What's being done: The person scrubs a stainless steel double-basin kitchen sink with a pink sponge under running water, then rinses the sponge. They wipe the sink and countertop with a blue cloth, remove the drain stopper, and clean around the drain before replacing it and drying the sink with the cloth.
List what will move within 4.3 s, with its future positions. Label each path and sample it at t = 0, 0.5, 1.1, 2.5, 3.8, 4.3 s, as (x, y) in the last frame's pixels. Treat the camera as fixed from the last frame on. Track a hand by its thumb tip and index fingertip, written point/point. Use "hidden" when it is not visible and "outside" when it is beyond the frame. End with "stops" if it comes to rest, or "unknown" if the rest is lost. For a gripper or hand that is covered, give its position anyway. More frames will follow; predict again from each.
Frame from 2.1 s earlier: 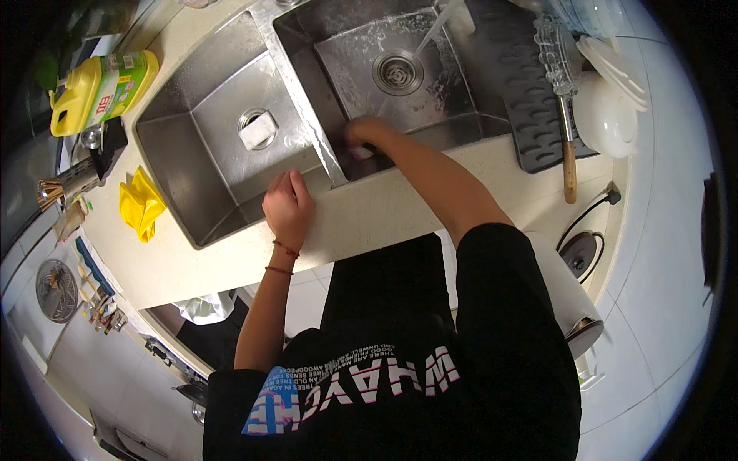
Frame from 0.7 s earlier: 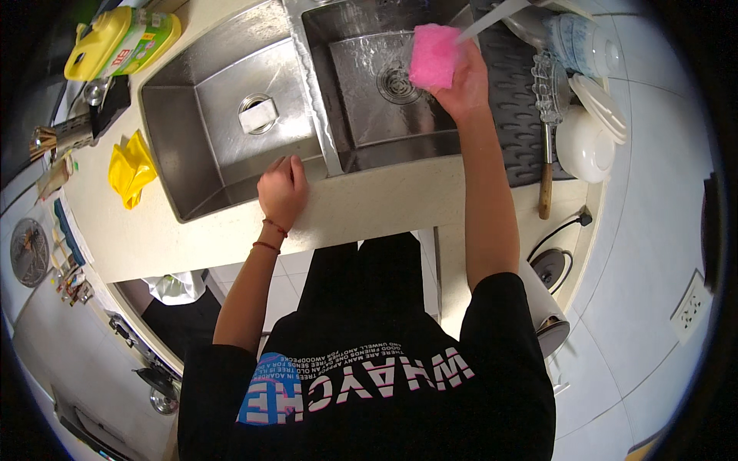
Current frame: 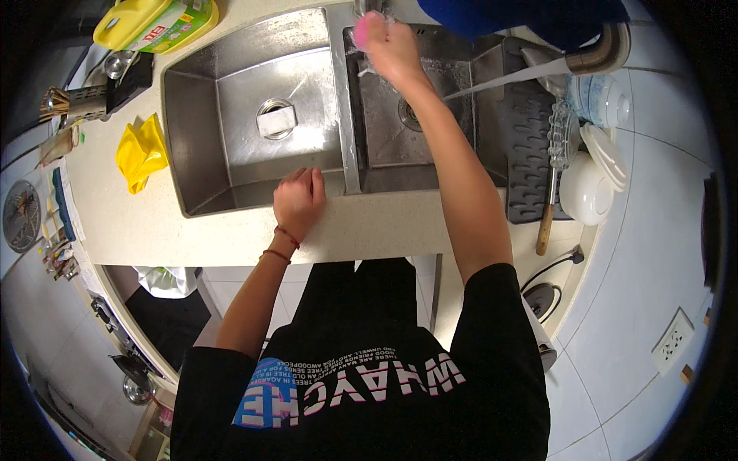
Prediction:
pink sponge: (367, 30) (392, 10) (463, 74) hidden (372, 44) (376, 161)
right hand: (363, 19)/(365, 31) (395, 28)/(399, 16) (482, 83)/(473, 69) (459, 162)/(466, 152) (375, 44)/(391, 47) (383, 150)/(376, 150)

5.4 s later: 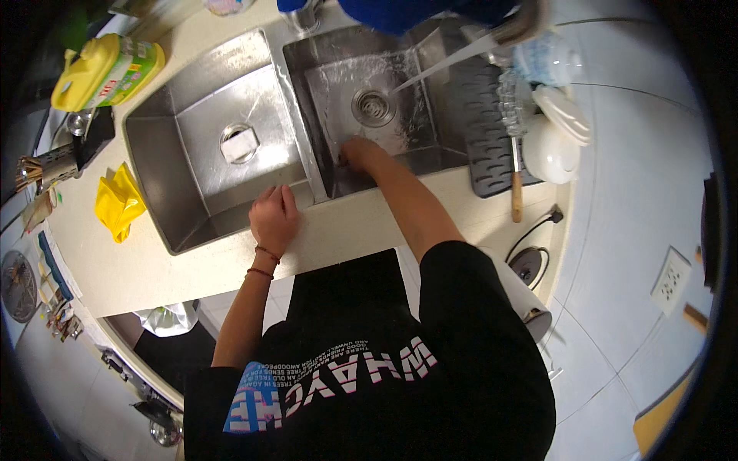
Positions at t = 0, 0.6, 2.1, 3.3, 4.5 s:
pink sponge: hidden (411, 82) (372, 134) (415, 79) (332, 104)
left hand: (286, 187)/(284, 201) (288, 180)/(288, 188) (343, 14)/(351, 1) (290, 165)/(300, 152) (334, 124)/(313, 76)
right hand: (345, 154)/(343, 150) (435, 61)/(414, 64) (378, 110)/(388, 112) (418, 33)/(412, 52) (341, 145)/(338, 58)

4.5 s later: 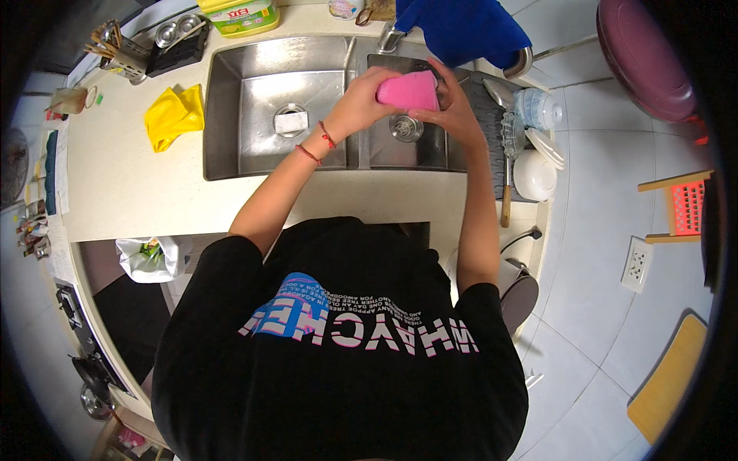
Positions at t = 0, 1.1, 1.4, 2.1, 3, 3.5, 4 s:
pink sponge: (408, 91) (440, 117) (453, 116) (453, 118) (454, 117) (450, 125) (445, 119)
left hand: (402, 106)/(400, 72) (427, 117)/(431, 105) (420, 101)/(420, 76) (423, 30)/(424, 23) (445, 101)/(450, 104) (450, 111)/(448, 114) (443, 110)/(440, 113)
right hand: (411, 112)/(421, 66) (437, 122)/(436, 112) (446, 125)/(457, 113) (443, 124)/(460, 115) (444, 123)/(461, 113) (437, 125)/(449, 120) (436, 121)/(445, 114)

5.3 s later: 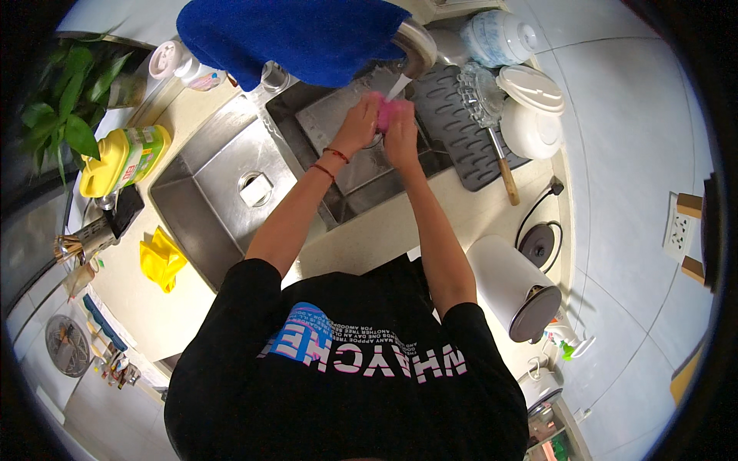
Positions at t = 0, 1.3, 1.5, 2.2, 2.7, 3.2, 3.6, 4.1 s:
pink sponge: (387, 114) (382, 132) (397, 137) (385, 90) (373, 115) (375, 136) (360, 130) (380, 128)
left hand: (375, 98)/(379, 101) (381, 112)/(377, 111) (349, 95)/(341, 82) (308, 66)/(311, 49) (384, 136)/(356, 94) (382, 155)/(383, 118) (380, 143)/(372, 110) (355, 153)/(323, 113)
right hand: (393, 108)/(392, 103) (395, 128)/(398, 122) (409, 139)/(410, 132) (407, 98)/(406, 87) (398, 130)/(400, 107) (376, 152)/(382, 143) (383, 137)/(384, 121) (384, 102)/(373, 98)

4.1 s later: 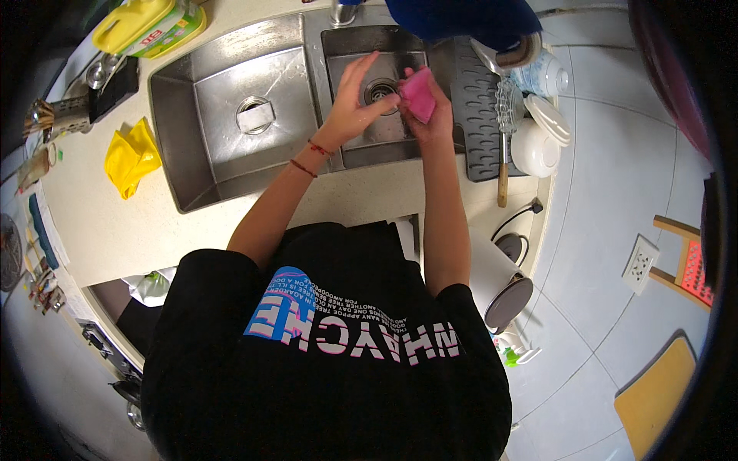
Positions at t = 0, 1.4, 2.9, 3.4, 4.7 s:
pink sponge: (417, 95) (416, 102) (104, 137) (124, 88) (103, 103)
left hand: (398, 103)/(384, 58) (252, 177)/(257, 164) (104, 153)/(92, 137) (121, 103)/(114, 83) (257, 151)/(264, 130)
right hand: (434, 74)/(421, 68) (422, 62)/(419, 83) (123, 136)/(112, 122) (126, 94)/(123, 78) (301, 205)/(289, 191)

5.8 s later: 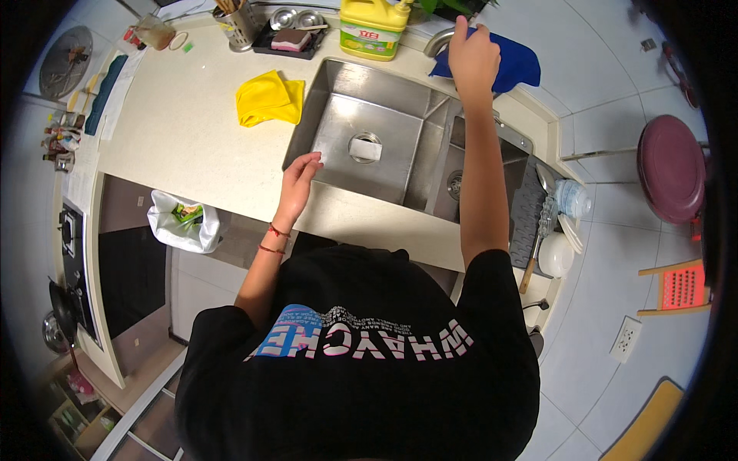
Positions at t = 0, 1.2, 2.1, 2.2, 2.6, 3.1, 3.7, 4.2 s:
blue cloth: (507, 63) (507, 63) (414, 166) (380, 158) (291, 185) (358, 208) (271, 187) (371, 220)
curved steel faucet: (444, 38) (498, 48) stops
left hand: (314, 162)/(320, 154) (295, 223)/(276, 187) (406, 143)/(422, 121) (366, 136)/(376, 125) (273, 216)/(284, 199) (309, 193)/(313, 182) (265, 234)/(260, 224) (355, 228)/(359, 204)
right hand: (461, 23)/(482, 30) (363, 176)/(369, 157) (443, 115)/(435, 95) (401, 124)/(395, 115) (301, 222)/(288, 210) (378, 243)/(383, 233) (269, 219)/(254, 206) (382, 211)/(381, 204)

